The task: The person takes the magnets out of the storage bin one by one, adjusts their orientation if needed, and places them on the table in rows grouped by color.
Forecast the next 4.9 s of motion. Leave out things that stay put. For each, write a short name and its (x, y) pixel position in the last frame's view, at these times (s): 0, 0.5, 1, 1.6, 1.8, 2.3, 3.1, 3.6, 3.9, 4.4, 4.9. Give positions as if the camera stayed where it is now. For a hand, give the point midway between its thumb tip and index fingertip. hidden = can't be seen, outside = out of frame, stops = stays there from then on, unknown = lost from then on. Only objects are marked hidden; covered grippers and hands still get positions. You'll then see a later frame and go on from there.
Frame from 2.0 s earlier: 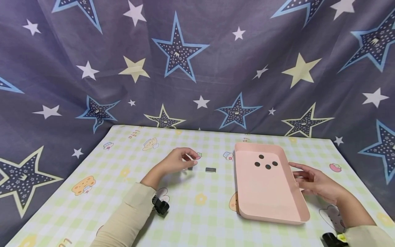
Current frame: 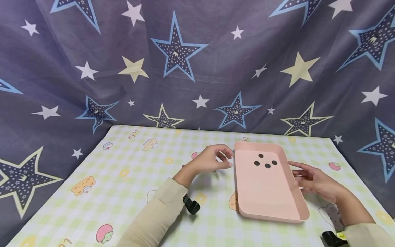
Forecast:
round black magnet: (257, 163) (257, 163) (257, 163) (257, 163) (257, 163) (257, 163) (258, 163) (260, 166) (263, 166) (266, 163) (265, 160)
left hand: (227, 160) (240, 160) (251, 159) (258, 155) (259, 153) (258, 152) (254, 163) (256, 165) (259, 165) (261, 162) (260, 160)

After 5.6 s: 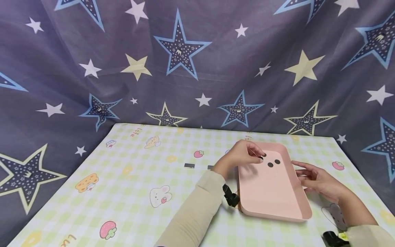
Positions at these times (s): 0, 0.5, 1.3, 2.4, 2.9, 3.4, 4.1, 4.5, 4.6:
round black magnet: (261, 158) (253, 159) (243, 161) (229, 173) (224, 180) (223, 183) (221, 186) stops
left hand: (257, 158) (249, 159) (239, 162) (225, 174) (220, 181) (218, 185) (220, 181) (224, 175) (225, 174)

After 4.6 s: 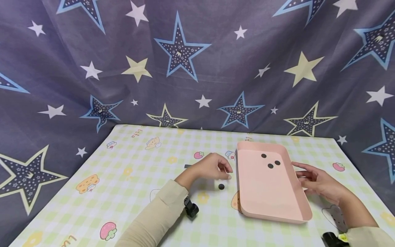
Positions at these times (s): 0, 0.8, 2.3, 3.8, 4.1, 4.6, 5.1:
left hand: (225, 175) (242, 166) (266, 160) (264, 166) (264, 166) (265, 168) (267, 169)

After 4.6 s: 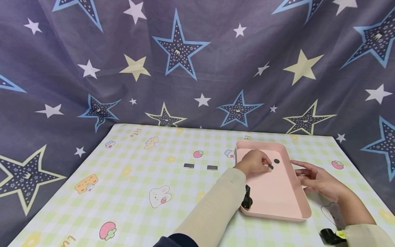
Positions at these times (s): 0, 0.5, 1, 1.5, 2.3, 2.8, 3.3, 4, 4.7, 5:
round black magnet: (271, 167) (272, 167) (274, 163) (275, 158) (268, 154) (257, 156) (245, 159) (229, 163) (210, 171) (205, 174)
left hand: (265, 167) (267, 168) (267, 163) (268, 158) (262, 154) (251, 156) (240, 158) (224, 162) (206, 171) (201, 174)

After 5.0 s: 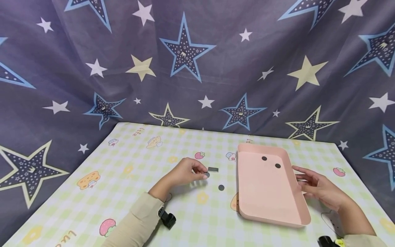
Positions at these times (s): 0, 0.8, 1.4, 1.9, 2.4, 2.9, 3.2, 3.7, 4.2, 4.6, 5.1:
round black magnet: (207, 175) (202, 185) stops
left hand: (203, 175) (197, 184) (197, 184) (199, 178) (203, 172) (212, 171) (219, 170) (230, 167) (245, 167) (255, 163) (261, 157)

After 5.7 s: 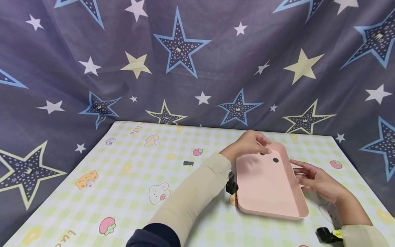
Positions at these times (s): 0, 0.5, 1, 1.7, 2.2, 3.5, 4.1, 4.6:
left hand: (264, 148) (265, 147) (260, 151) (258, 153) (260, 158) (262, 160) (264, 155) (264, 153)

